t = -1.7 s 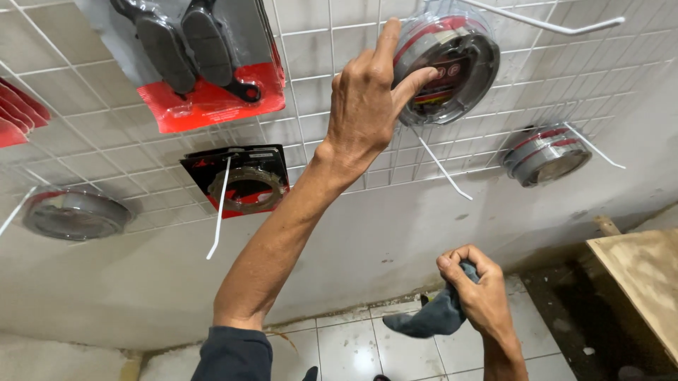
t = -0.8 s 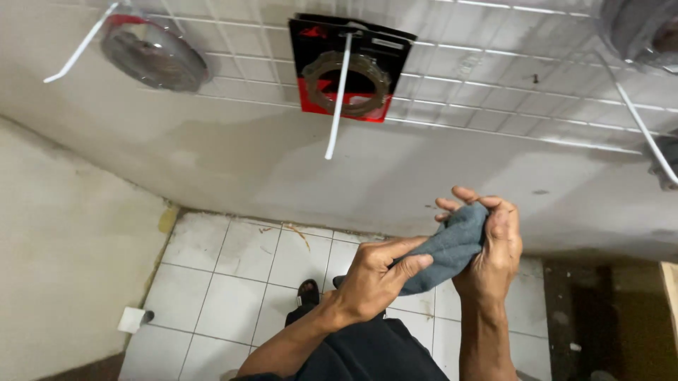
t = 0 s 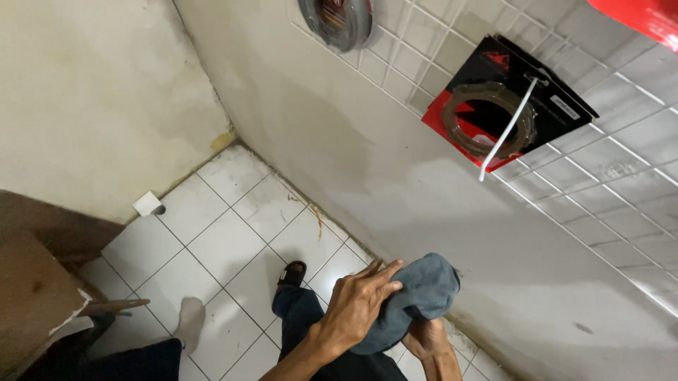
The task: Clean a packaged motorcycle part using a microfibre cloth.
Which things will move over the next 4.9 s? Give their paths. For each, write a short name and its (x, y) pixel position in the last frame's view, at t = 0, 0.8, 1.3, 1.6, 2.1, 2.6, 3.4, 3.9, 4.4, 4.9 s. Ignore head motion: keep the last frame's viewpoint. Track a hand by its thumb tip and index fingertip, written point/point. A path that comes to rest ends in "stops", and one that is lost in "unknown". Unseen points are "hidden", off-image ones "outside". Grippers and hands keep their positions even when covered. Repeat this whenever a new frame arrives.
grey and yellow microfibre cloth: (413, 300) (350, 228) (350, 137) (336, 116) (330, 113) (313, 141) (286, 154) (282, 170) (337, 233) (383, 331)
round clear brake shoe package: (337, 18) (337, 18) (337, 18) (337, 18) (323, 5) (307, 39) (291, 77) (301, 102) (339, 163) (394, 256)
left hand: (397, 286)/(401, 262) (328, 217)/(330, 217) (249, 50)/(250, 12) (273, 9)/outside (284, 3)/outside (283, 6)/outside outside outside (258, 127)/(320, 122) (377, 254)/(393, 239)
right hand: (437, 360)/(412, 340) (402, 217)/(384, 210) (352, 81)/(390, 69) (343, 55)/(380, 47) (346, 51)/(366, 52) (335, 82)/(351, 78) (308, 102)/(324, 96) (323, 132)/(337, 122) (364, 195)/(372, 193) (423, 304)/(421, 291)

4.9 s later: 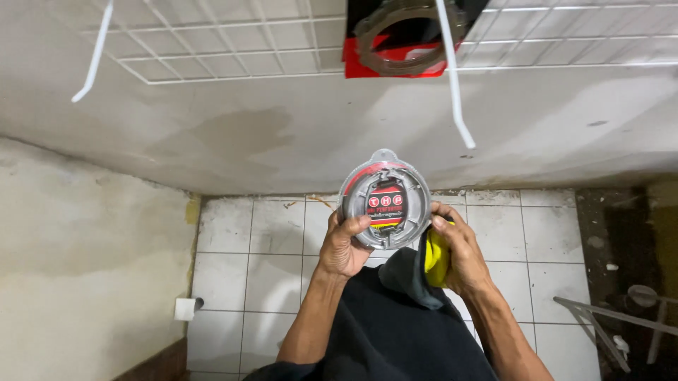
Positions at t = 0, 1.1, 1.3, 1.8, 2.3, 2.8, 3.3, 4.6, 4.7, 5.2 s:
grey and yellow microfibre cloth: (422, 267) (592, 262) (487, 217) (503, 214) (508, 218) (513, 202) (521, 195) (585, 232) (569, 223) (507, 210)
round clear brake shoe package: (385, 203) (495, 199) (501, 190) (474, 186) (509, 183) (513, 181) (504, 177) (533, 172) (534, 174) (501, 186)
left hand: (370, 217)/(373, 191) (445, 215)/(461, 179) (439, 206)/(450, 209) (428, 209)/(434, 190) (445, 211)/(451, 212) (450, 208)/(459, 209) (443, 199)/(453, 185) (439, 169)/(469, 149) (446, 171)/(476, 152) (431, 171)/(465, 174)
right hand: (436, 222)/(427, 209) (618, 281)/(612, 278) (472, 262)/(468, 242) (468, 252)/(475, 208) (483, 271)/(468, 223) (478, 262)/(465, 211) (480, 242)/(485, 210) (643, 228)/(614, 214) (589, 237)/(558, 241) (496, 251)/(480, 217)

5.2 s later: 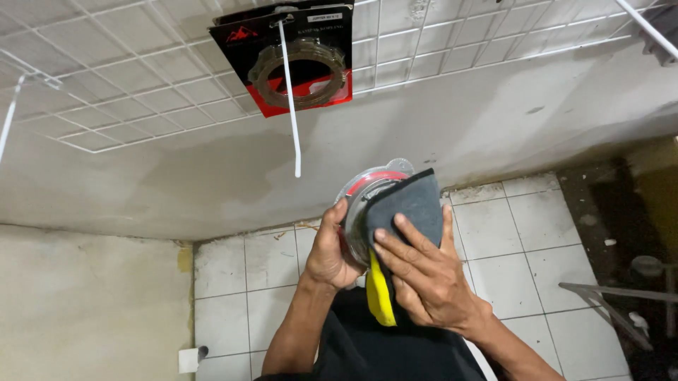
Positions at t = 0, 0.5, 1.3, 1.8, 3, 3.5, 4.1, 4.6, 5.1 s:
grey and yellow microfibre cloth: (403, 228) (414, 244) (405, 235) (406, 228) (417, 218) (413, 218) (409, 220) (407, 225) (400, 227)
round clear brake shoe package: (377, 210) (383, 229) (376, 221) (374, 216) (380, 230) (376, 223) (370, 219) (373, 223) (376, 223)
left hand: (340, 203)/(375, 198) (351, 247)/(383, 213) (361, 241)/(387, 230) (333, 205)/(370, 193) (358, 217)/(388, 200) (346, 214)/(380, 197) (335, 208)/(371, 192) (342, 213)/(375, 197) (348, 215)/(374, 205)
right hand: (400, 268)/(380, 238) (431, 246)/(428, 206) (369, 276)/(399, 212) (396, 277)/(387, 246) (404, 243)/(388, 208) (407, 245)/(393, 211) (402, 252)/(395, 219) (403, 265)/(387, 234) (388, 263)/(373, 230)

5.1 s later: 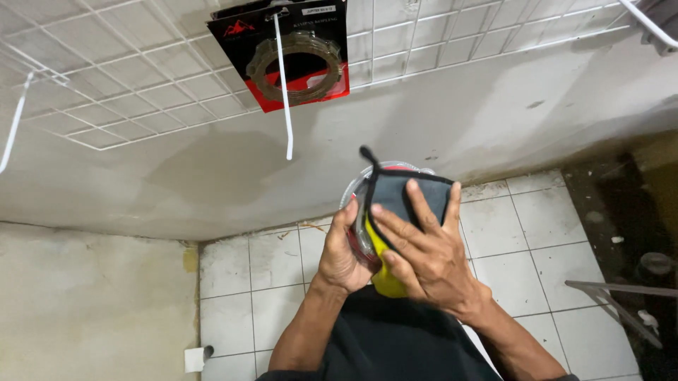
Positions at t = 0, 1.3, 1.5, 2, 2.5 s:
grey and yellow microfibre cloth: (403, 217) (404, 262) (380, 274) (405, 280) (501, 266)
round clear brake shoe package: (379, 214) (377, 202) (356, 193) (377, 197) (498, 208)
left hand: (351, 206)/(377, 195) (331, 218)/(365, 185) (311, 214)/(336, 180) (325, 223)/(352, 186) (442, 250)/(454, 201)
right hand: (390, 252)/(376, 221) (424, 230)/(406, 234) (399, 257)/(384, 251) (432, 244)/(407, 208) (536, 235)/(528, 193)

